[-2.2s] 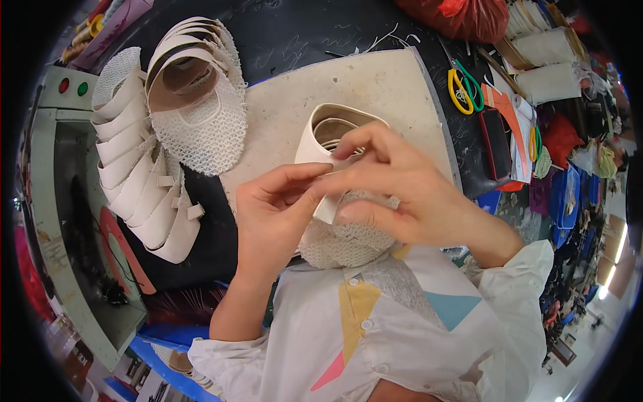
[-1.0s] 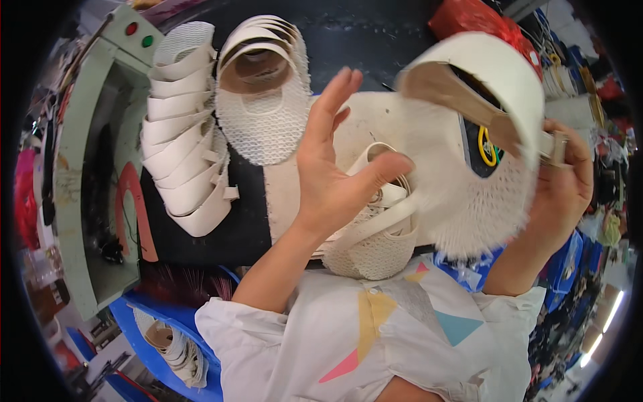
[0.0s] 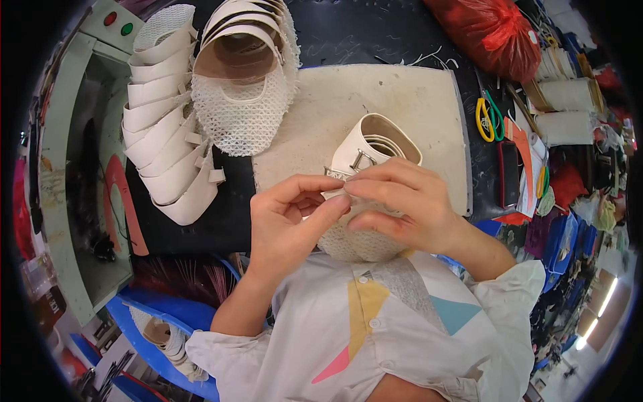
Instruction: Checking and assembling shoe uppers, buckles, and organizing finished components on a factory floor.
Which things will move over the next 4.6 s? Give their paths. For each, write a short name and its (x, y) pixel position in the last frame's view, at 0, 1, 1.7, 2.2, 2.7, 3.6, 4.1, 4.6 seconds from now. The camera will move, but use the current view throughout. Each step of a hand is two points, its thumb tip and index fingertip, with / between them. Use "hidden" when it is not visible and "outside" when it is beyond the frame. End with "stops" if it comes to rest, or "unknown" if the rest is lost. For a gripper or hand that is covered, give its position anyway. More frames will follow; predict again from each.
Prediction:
cream mesh shoe upper with buckle: (370, 186) (389, 187) (396, 189) (402, 180) (402, 186) (399, 177) (392, 181) (395, 183)
left hand: (345, 208)/(340, 184) (358, 158)/(360, 152) (365, 173)/(371, 167) (404, 186)/(403, 168) (396, 182)/(397, 166) (396, 182)/(394, 166) (386, 180)/(391, 167) (393, 189)/(393, 171)
right hand: (357, 216)/(355, 188) (400, 180)/(402, 166) (390, 190)/(397, 158) (422, 187)/(428, 180) (449, 154)/(421, 160) (451, 163)/(433, 163) (439, 156)/(411, 162) (439, 161)/(423, 159)

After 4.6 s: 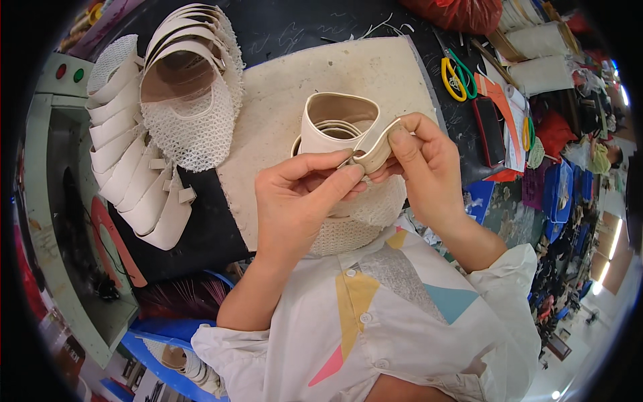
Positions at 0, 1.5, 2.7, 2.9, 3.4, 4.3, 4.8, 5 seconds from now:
cream mesh shoe upper with buckle: (354, 166) (334, 167) (328, 157) (373, 80) (205, 132) (185, 126) stops
cream mesh shoe upper with buckle: hidden hidden hidden (323, 192) (323, 192) (323, 182) (339, 185) (345, 186)
left hand: (352, 172)/(350, 152) (287, 173)/(293, 161) (303, 157)/(293, 140) (277, 113)/(257, 86) (147, 122)/(141, 121) (278, 185)/(285, 172) (293, 170)/(297, 163) (299, 181)/(307, 168)
right hand: (398, 131)/(381, 133) (348, 152)/(343, 138) (339, 169)/(330, 142) (416, 92)/(421, 42) (305, 233)/(283, 219) (321, 215)/(313, 200) (339, 183)/(336, 170) (351, 179)/(341, 168)

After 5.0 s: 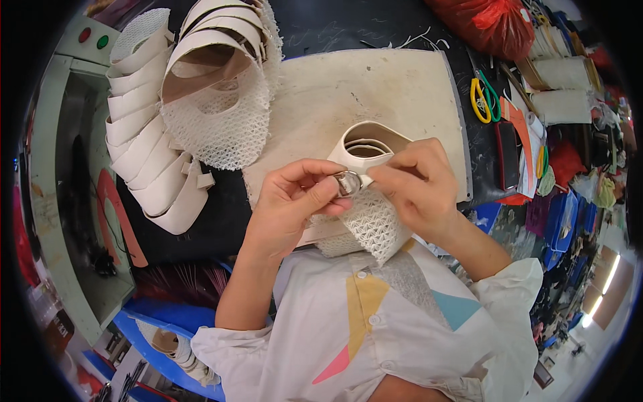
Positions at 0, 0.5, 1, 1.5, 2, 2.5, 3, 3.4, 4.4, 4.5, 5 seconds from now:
cream mesh shoe upper with buckle: (374, 193) (377, 176) (387, 181) (385, 186) (378, 183) (363, 180) (359, 171) (357, 173) (257, 182) (238, 133) (221, 112)
cream mesh shoe upper with buckle: hidden hidden hidden hidden hidden hidden hidden hidden (350, 218) (350, 218) (346, 197)
left hand: (332, 182)/(340, 170) (356, 185)/(360, 170) (385, 183)/(382, 168) (378, 188)/(377, 177) (353, 183)/(355, 171) (330, 185)/(332, 173) (343, 192)/(345, 171) (343, 194)/(347, 179) (204, 153)/(207, 151) (189, 122)/(186, 125) (253, 191)/(268, 175)
right hand: (382, 187)/(376, 175) (380, 194)/(373, 172) (425, 161)/(417, 160) (423, 150)/(401, 158) (394, 183)/(400, 154) (376, 177)/(374, 164) (367, 185)/(375, 179) (365, 206)/(362, 177) (395, 186)/(397, 122) (349, 234)/(337, 208) (342, 203)/(327, 186)

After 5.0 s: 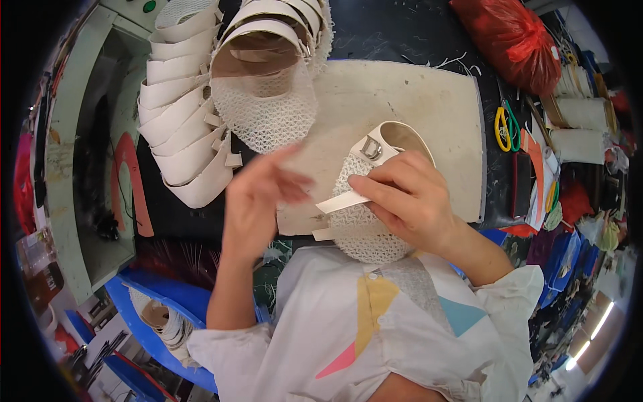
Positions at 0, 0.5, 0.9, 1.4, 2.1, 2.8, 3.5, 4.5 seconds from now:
cream mesh shoe upper with buckle: (380, 193) (374, 189) (387, 188) (395, 189) (417, 196) (424, 183) (421, 184) (399, 180)
left hand: (287, 175)/(302, 163) (344, 220)/(336, 204) (360, 149)/(361, 140) (397, 155)/(398, 142) (379, 172)/(384, 165) (417, 193)/(417, 174) (410, 192)/(408, 178) (370, 188)/(377, 172)
right hand: (369, 202)/(359, 182) (365, 216)/(364, 195) (409, 182)/(403, 167) (416, 167)/(408, 151) (416, 183)/(415, 171) (443, 189)/(444, 180) (434, 209)/(434, 188) (399, 194)/(409, 187)

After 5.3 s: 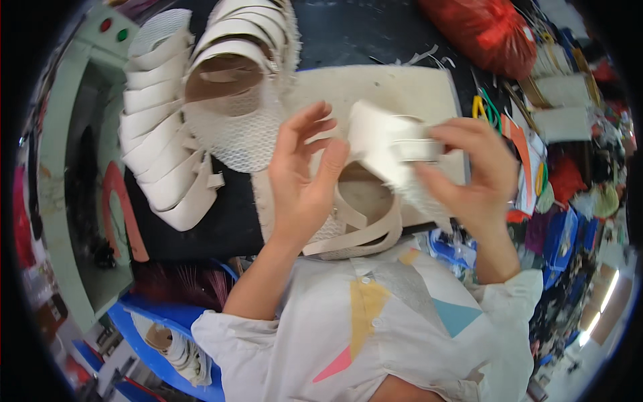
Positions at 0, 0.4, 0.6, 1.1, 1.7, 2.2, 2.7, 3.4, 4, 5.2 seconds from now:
cream mesh shoe upper with buckle: (397, 156) (251, 179) (241, 122) (279, 116) stops
cream mesh shoe upper with buckle: (360, 216) (360, 216) (360, 216) (360, 216) (393, 144) (408, 156) (393, 152) stops
steel ruler: (455, 98) (455, 98) (455, 98) (471, 148) (480, 152) (446, 157) (462, 181) (456, 183) (458, 187) (454, 189)
left hand: (343, 143)/(323, 107) (208, 157)/(208, 148) (207, 101)/(194, 93) (330, 208)/(329, 190) (395, 128)/(387, 117) (413, 141)/(409, 144) (393, 129)/(401, 137) (393, 128)/(401, 137) (388, 130)/(396, 139) (393, 128)/(401, 137)
right hand: (425, 161)/(437, 133) (383, 185)/(379, 140) (423, 133)/(418, 125) (461, 133)/(464, 129) (477, 199)/(473, 194) (450, 197)/(448, 190) (475, 209)/(478, 193) (473, 210)/(476, 196) (473, 213)/(475, 200) (471, 216)/(474, 201)

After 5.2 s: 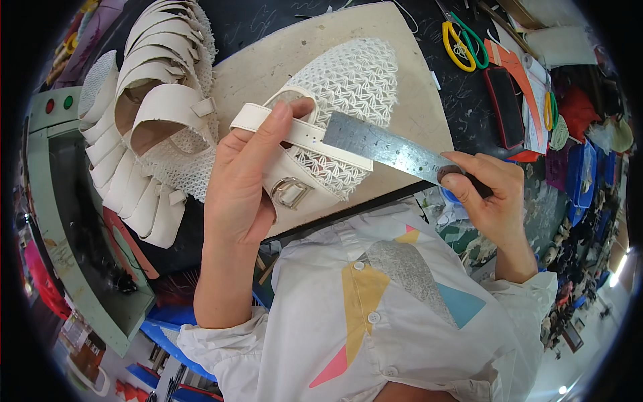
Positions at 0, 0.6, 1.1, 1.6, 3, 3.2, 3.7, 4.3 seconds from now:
cream mesh shoe upper with buckle: (316, 126) (317, 123) (315, 123) (314, 126) (326, 130) (323, 127) (333, 138) (314, 142)
steel ruler: (400, 154) (395, 153) (397, 154) (394, 155) (396, 163) (431, 98) (450, 68) (450, 68)
left hand: (278, 106)/(308, 107) (274, 104)/(305, 105) (278, 101)/(309, 106) (276, 103)/(308, 106) (276, 99)/(310, 103) (287, 107)/(309, 113) (326, 160)/(325, 139) (280, 188)/(277, 171)
right hand: (447, 178)/(448, 159) (443, 179)/(444, 159) (444, 181)/(446, 163) (443, 182)/(445, 163) (443, 189)/(447, 169) (467, 140)/(470, 125) (356, 135)/(330, 118) (322, 179)/(305, 160)

